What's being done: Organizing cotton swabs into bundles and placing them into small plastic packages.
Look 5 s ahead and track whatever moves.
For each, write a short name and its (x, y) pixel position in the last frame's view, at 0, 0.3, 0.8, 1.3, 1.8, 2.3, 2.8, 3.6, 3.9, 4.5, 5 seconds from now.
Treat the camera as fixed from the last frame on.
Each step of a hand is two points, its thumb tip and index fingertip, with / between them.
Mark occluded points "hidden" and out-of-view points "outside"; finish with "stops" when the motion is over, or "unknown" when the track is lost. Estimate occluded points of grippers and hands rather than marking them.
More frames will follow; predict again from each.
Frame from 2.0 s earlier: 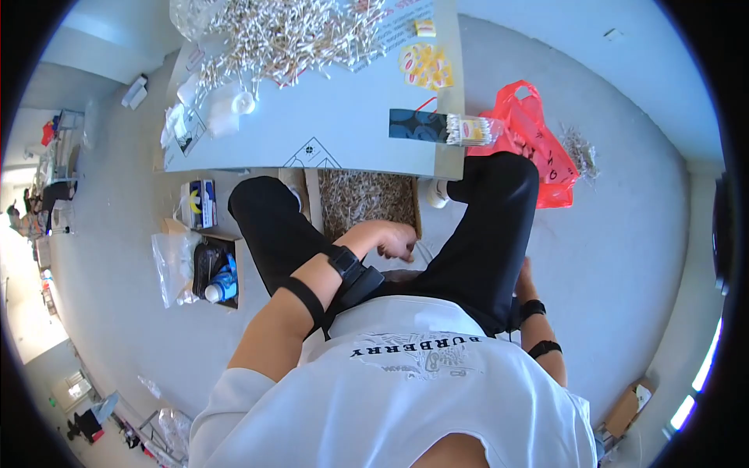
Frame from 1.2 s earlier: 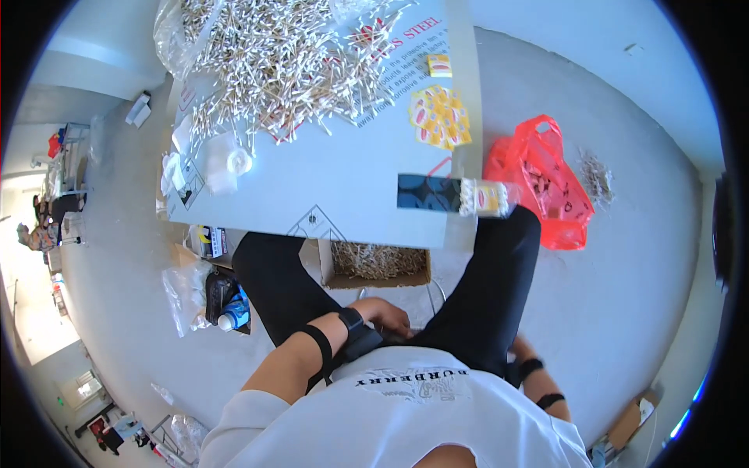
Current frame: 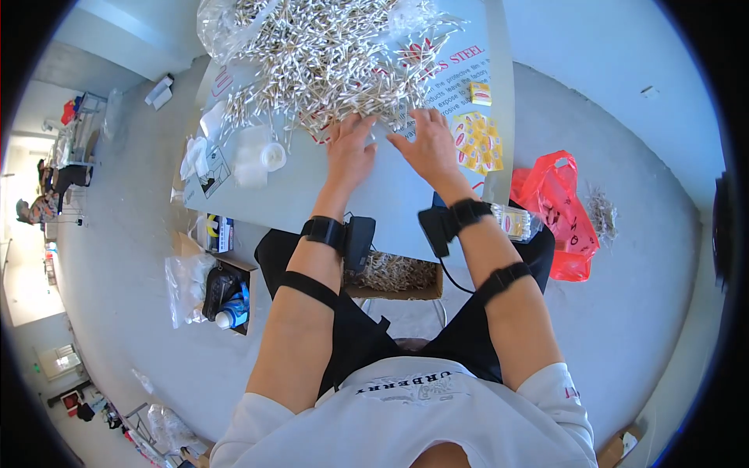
bundle of cotton swabs: hidden hidden hidden hidden (415, 190) (417, 189) (414, 209) hidden hidden hidden (416, 210)
left hand: (373, 148)/(371, 116) (378, 164)/(377, 130) (374, 176)/(372, 148) (403, 185)/(398, 158) (394, 175)/(394, 160) (387, 175)/(386, 165) (388, 187)/(382, 182) (415, 178)/(407, 178) (414, 178)/(410, 177) (406, 198)/(404, 188) (383, 206)/(383, 196)
right hand: (394, 133)/(410, 119) (406, 134)/(411, 128) (442, 190)/(443, 172) (434, 175)/(443, 161) (432, 195)/(435, 189) (436, 197)/(440, 192) (434, 211)/(435, 207) (439, 212)/(442, 209) (441, 207)/(441, 205) (452, 211)/(453, 207) (437, 215)/(441, 199)

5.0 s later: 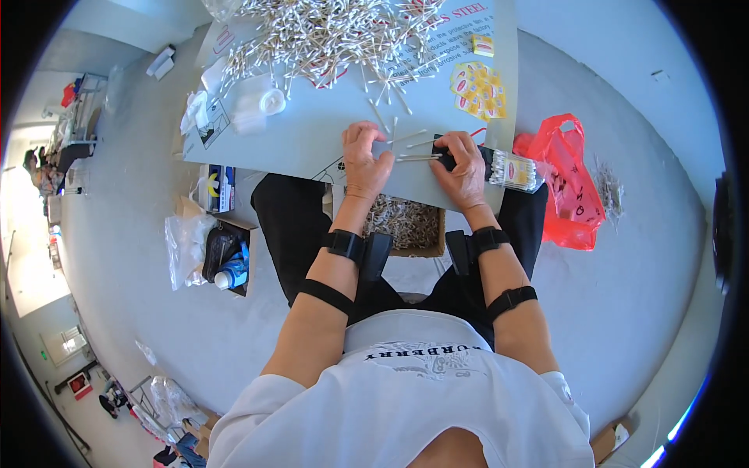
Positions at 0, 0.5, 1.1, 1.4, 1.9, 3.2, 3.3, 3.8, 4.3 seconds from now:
left hand: (381, 153)/(381, 142) (395, 157)/(392, 141) (393, 160)/(390, 141) (394, 159)/(390, 141) (397, 148)/(394, 138) (373, 121)/(370, 121) (374, 129)/(371, 127) (370, 132)/(369, 127) (373, 143)/(376, 138)
right hand: (437, 163)/(441, 146) (431, 166)/(438, 142) (430, 168)/(434, 155) (430, 167)/(435, 152) (429, 167)/(436, 147) (429, 167)/(435, 149) (429, 166)/(435, 147) (417, 153)/(417, 133) (421, 163)/(432, 146)

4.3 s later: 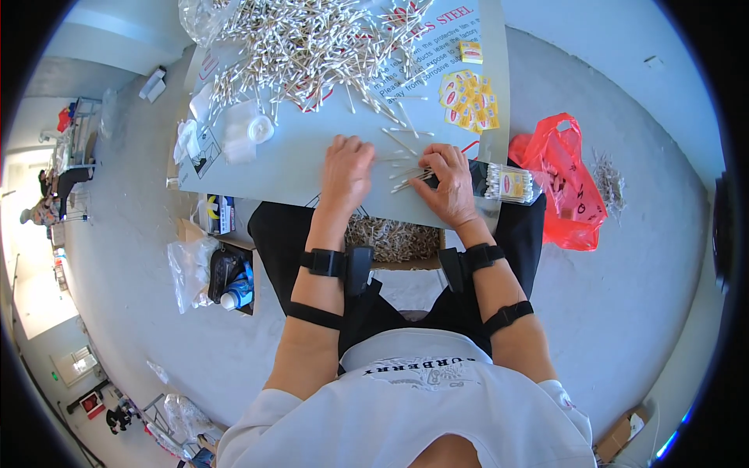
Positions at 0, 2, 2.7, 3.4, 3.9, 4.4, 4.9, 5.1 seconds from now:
right hand: (415, 181)/(425, 163) (429, 184)/(433, 173) (428, 163)/(431, 152) (422, 157)/(424, 154) (429, 138)/(435, 137) (415, 143)/(419, 139) (419, 131)/(424, 131) (430, 142)/(433, 140)

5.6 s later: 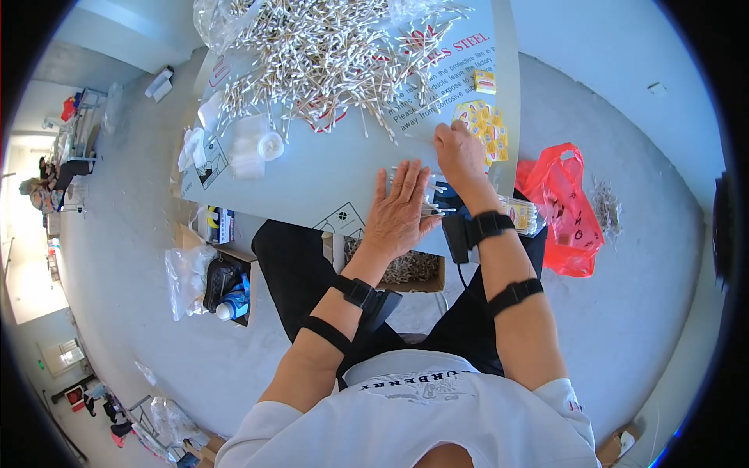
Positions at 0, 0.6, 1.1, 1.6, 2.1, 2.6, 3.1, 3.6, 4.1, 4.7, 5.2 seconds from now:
left hand: (435, 219)/(425, 170) (450, 221)/(433, 170) (404, 169)/(384, 142) (402, 163)/(394, 137) (419, 191)/(420, 187) (411, 187)/(414, 181) (427, 174)/(432, 159) (421, 190)/(423, 191) (425, 193)/(431, 172) (405, 175)/(399, 149) (437, 234)/(430, 182)
right hand: (440, 141)/(441, 139) (467, 192)/(461, 176) (473, 186)/(468, 165) (481, 172)/(470, 153) (450, 202)/(453, 196) (455, 197)/(456, 190) (468, 197)/(472, 188) (472, 196)/(472, 186) (470, 198)/(471, 179) (482, 179)/(474, 161) (460, 205)/(462, 200)

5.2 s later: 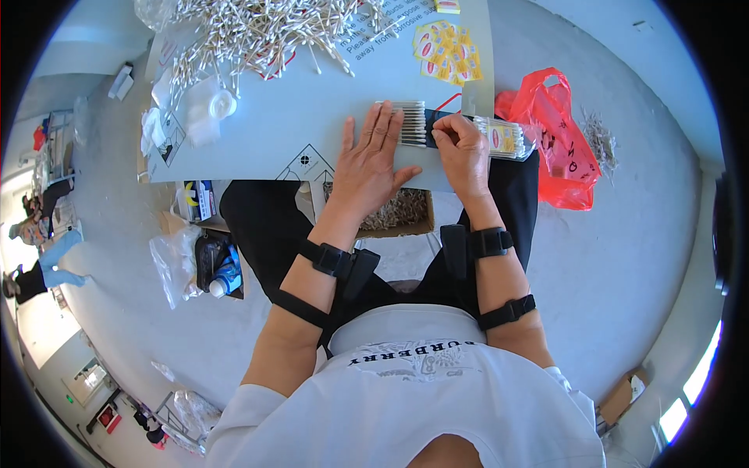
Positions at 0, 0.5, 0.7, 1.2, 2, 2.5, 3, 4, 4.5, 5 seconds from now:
left hand: (416, 168)/(399, 112) (415, 167)/(396, 110) (403, 155)/(375, 103) (379, 138)/(380, 113) (398, 153)/(385, 100) (396, 141)/(393, 101) (383, 94)/(386, 91) (351, 85)/(343, 88) (387, 100)/(382, 80) (388, 102)/(394, 92)
right hand: (436, 133)/(438, 128) (428, 131)/(432, 132) (430, 131)/(434, 132) (430, 133)/(434, 132) (429, 120)/(426, 95) (421, 108)/(420, 100) (420, 99)/(423, 100) (434, 108)/(434, 99) (448, 105)/(444, 86) (451, 104)/(444, 87)

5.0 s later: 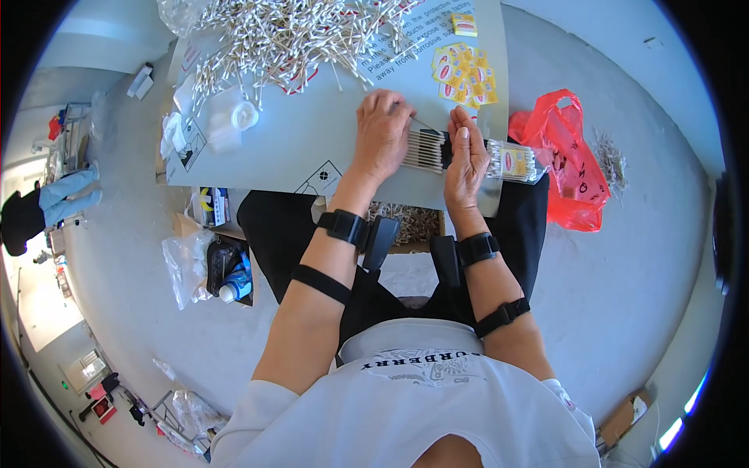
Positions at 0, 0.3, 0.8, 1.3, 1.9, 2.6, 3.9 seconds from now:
bundle of cotton swabs: (423, 150) (433, 151) (455, 143) (457, 147) (458, 151) (465, 151) (477, 155)
left hand: (403, 123)/(409, 113) (412, 134)/(402, 105) (440, 120)/(436, 103) (453, 123)/(446, 105) (465, 181)/(457, 126) (467, 180)/(457, 129) (477, 192)/(469, 145)
right hand: (464, 127)/(458, 110) (459, 137)/(459, 117) (475, 123)/(471, 107) (469, 128)/(475, 107) (465, 171)/(467, 135) (495, 162)/(500, 136) (496, 163)/(496, 133)

